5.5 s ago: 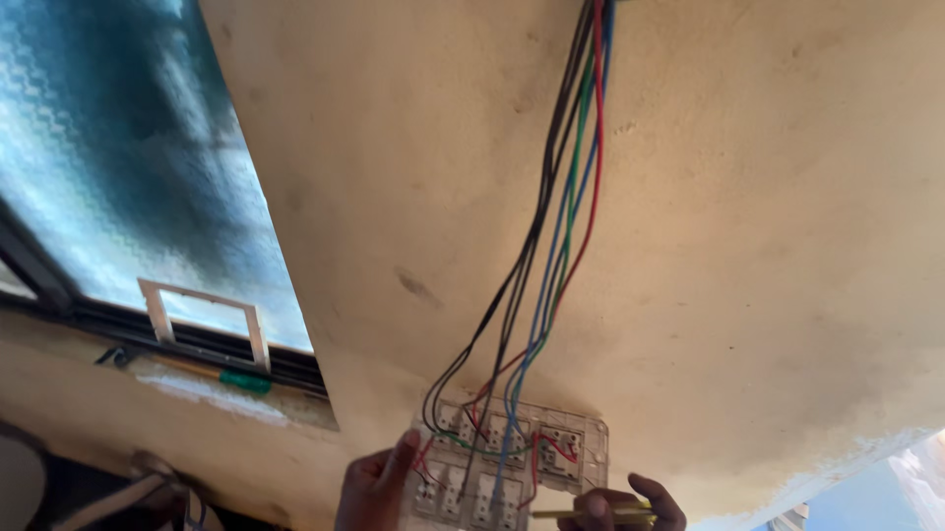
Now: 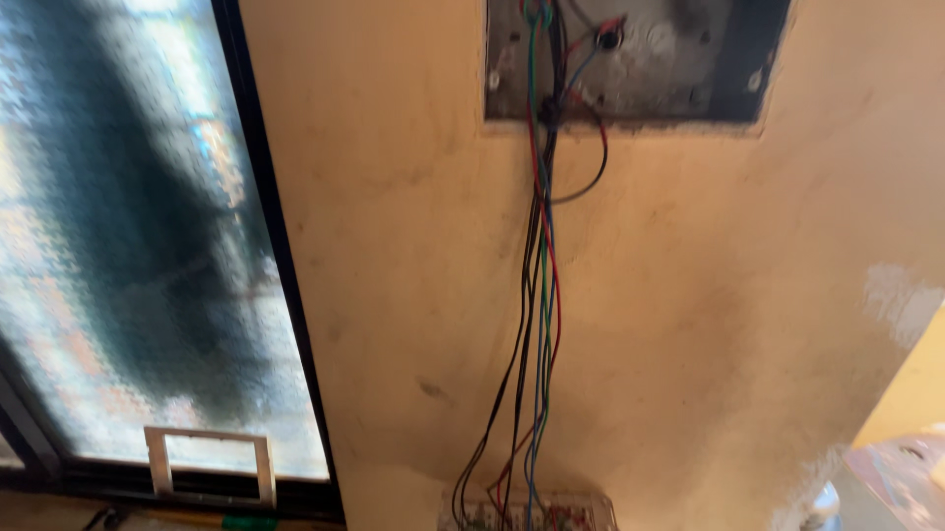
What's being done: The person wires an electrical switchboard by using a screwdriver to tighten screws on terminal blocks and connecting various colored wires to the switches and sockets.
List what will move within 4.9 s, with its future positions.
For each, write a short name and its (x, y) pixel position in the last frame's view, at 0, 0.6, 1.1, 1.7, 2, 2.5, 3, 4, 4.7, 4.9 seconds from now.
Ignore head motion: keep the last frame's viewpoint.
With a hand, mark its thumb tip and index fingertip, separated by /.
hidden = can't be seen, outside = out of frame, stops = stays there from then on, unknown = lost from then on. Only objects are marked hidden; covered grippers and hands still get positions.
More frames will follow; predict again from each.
left hand: (435, 472)/(431, 504) (442, 496)/outside (443, 499)/outside (442, 499)/outside (442, 498)/outside (443, 497)/outside (441, 496)/outside (442, 498)/outside (439, 497)/outside (439, 496)/outside
right hand: (620, 502)/(642, 486) (620, 527)/(638, 506) (619, 529)/(637, 509) (617, 529)/(635, 510) (616, 527)/(635, 507) (615, 528)/(634, 507) (614, 528)/(633, 507) (611, 529)/(630, 509) outside/(621, 523) outside/(622, 518)

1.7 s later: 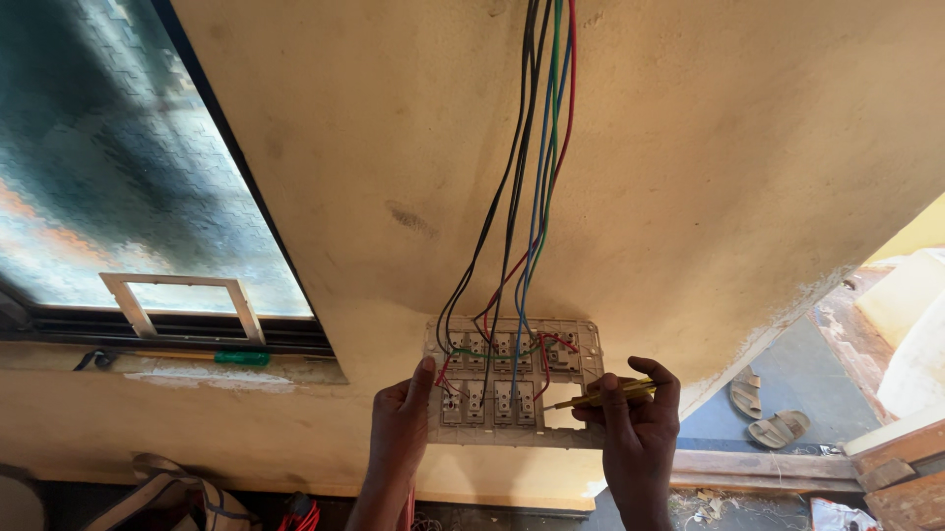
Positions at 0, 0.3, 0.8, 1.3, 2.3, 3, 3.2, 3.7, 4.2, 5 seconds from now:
right hand: (611, 381)/(631, 361) (611, 379)/(631, 359) (609, 380)/(630, 359) (608, 380)/(629, 359) (605, 381)/(626, 361) (599, 392)/(616, 375) (597, 396)/(617, 370) (596, 388)/(614, 371) (595, 389)/(613, 384) (605, 386)/(627, 359)

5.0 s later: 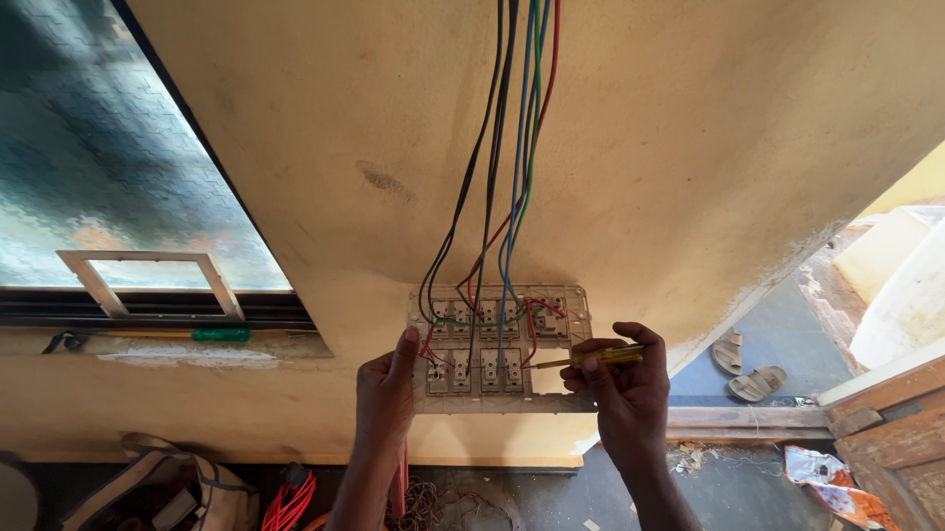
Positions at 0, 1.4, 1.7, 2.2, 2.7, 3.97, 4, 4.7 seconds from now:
left hand: (407, 333)/(408, 385) (408, 332)/(418, 382) (412, 332)/(413, 385) (407, 334)/(430, 372) (410, 333)/(398, 390) (407, 332)/(415, 382) (407, 332)/(419, 379) (408, 332)/(401, 390)
right hand: (592, 356)/(615, 328) (594, 363)/(618, 354) (595, 362)/(617, 353) (590, 363)/(615, 355) (589, 363)/(613, 353) (586, 359)/(604, 342) stops

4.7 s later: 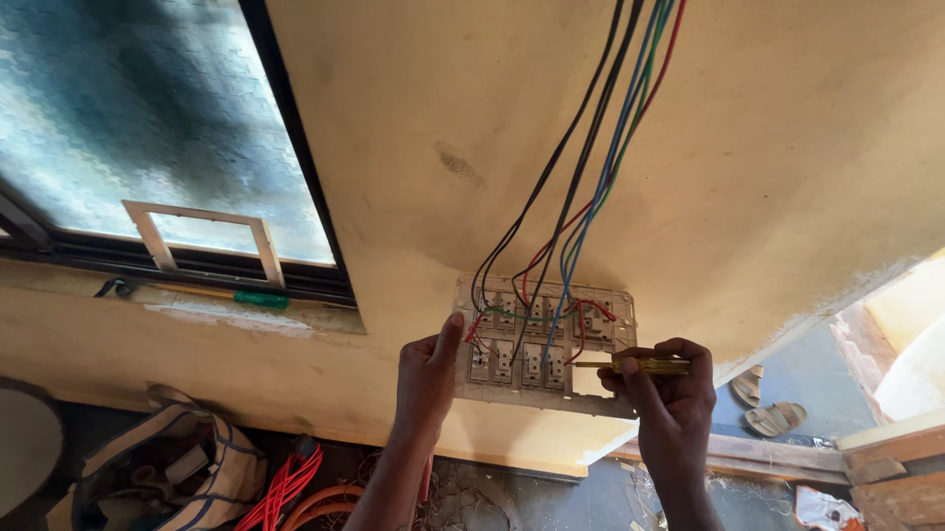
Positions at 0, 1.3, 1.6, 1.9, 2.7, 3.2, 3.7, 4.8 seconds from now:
left hand: (456, 317)/(444, 373) (458, 318)/(449, 371) (459, 321)/(447, 374) (459, 320)/(445, 371) (460, 318)/(463, 365) (455, 318)/(453, 368) (460, 321)/(471, 361) (456, 326)/(477, 352)
right hand: (633, 363)/(656, 350) (633, 352)/(660, 336) (630, 346)/(658, 331) (631, 348)/(659, 332) (633, 349)/(668, 332) (631, 349)/(657, 331) (634, 348)/(664, 335) (647, 353)/(672, 351)

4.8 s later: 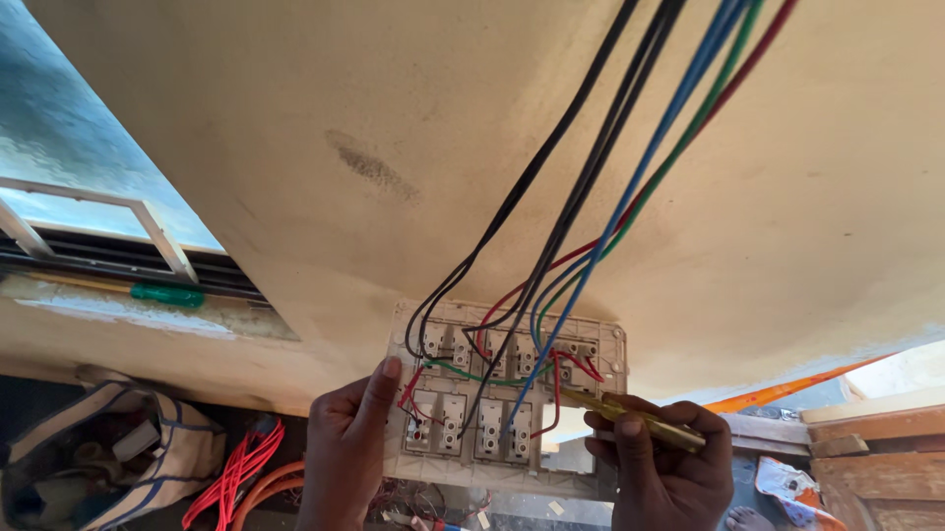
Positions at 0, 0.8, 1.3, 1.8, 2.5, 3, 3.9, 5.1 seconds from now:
yellow tester screwdriver: (628, 416) (625, 413) (630, 405) (617, 397) (626, 399) (630, 412) (629, 407) (619, 403)
left hand: (387, 367)/(417, 395) (388, 368)/(419, 399) (391, 374)/(420, 404) (379, 369)/(406, 405) (389, 365)/(406, 413) (388, 370)/(419, 403) (389, 367)/(416, 405) (384, 369)/(402, 416)
right hand: (635, 414)/(667, 409) (624, 413)/(656, 408) (624, 408)/(657, 396) (613, 402)/(650, 385) (625, 403)/(664, 393) (624, 415)/(667, 407) (626, 412)/(671, 403) (619, 409)/(654, 397)

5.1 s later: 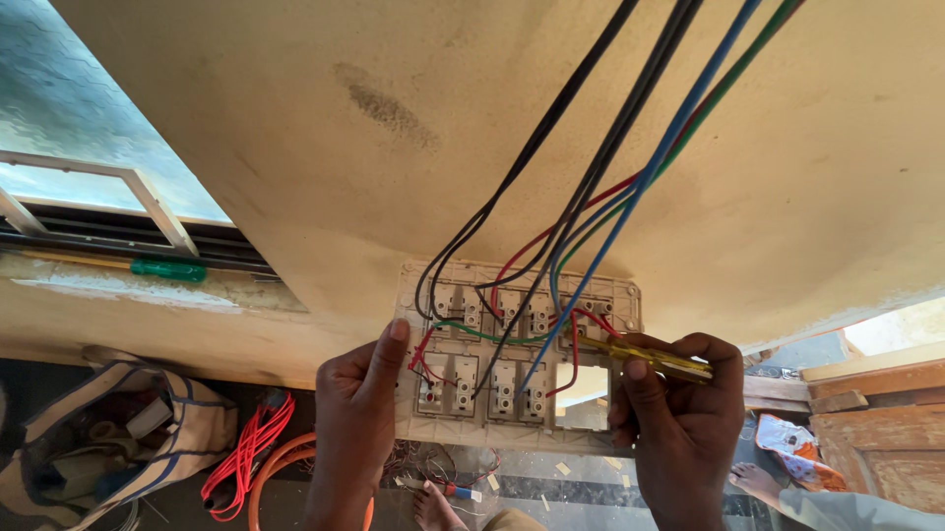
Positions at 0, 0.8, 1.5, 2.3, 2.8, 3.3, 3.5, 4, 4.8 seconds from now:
yellow tester screwdriver: (639, 357) (606, 383) (597, 394) (588, 399) (588, 397) (587, 399) (587, 407) (591, 402) (606, 368)
left hand: (395, 329)/(416, 377) (392, 328)/(419, 370) (393, 327)/(402, 387) (396, 326)/(424, 368) (391, 329)/(406, 378) (391, 330)/(418, 365) (390, 330)/(417, 369) (393, 330)/(424, 358) (393, 331)/(421, 361)
right hand: (640, 363)/(676, 350) (598, 383)/(630, 375) (586, 393)/(616, 377) (584, 405)/(609, 379) (585, 404)/(610, 383) (587, 406)/(604, 391) (582, 422)/(598, 399) (593, 407)/(603, 381) (617, 372)/(609, 346)

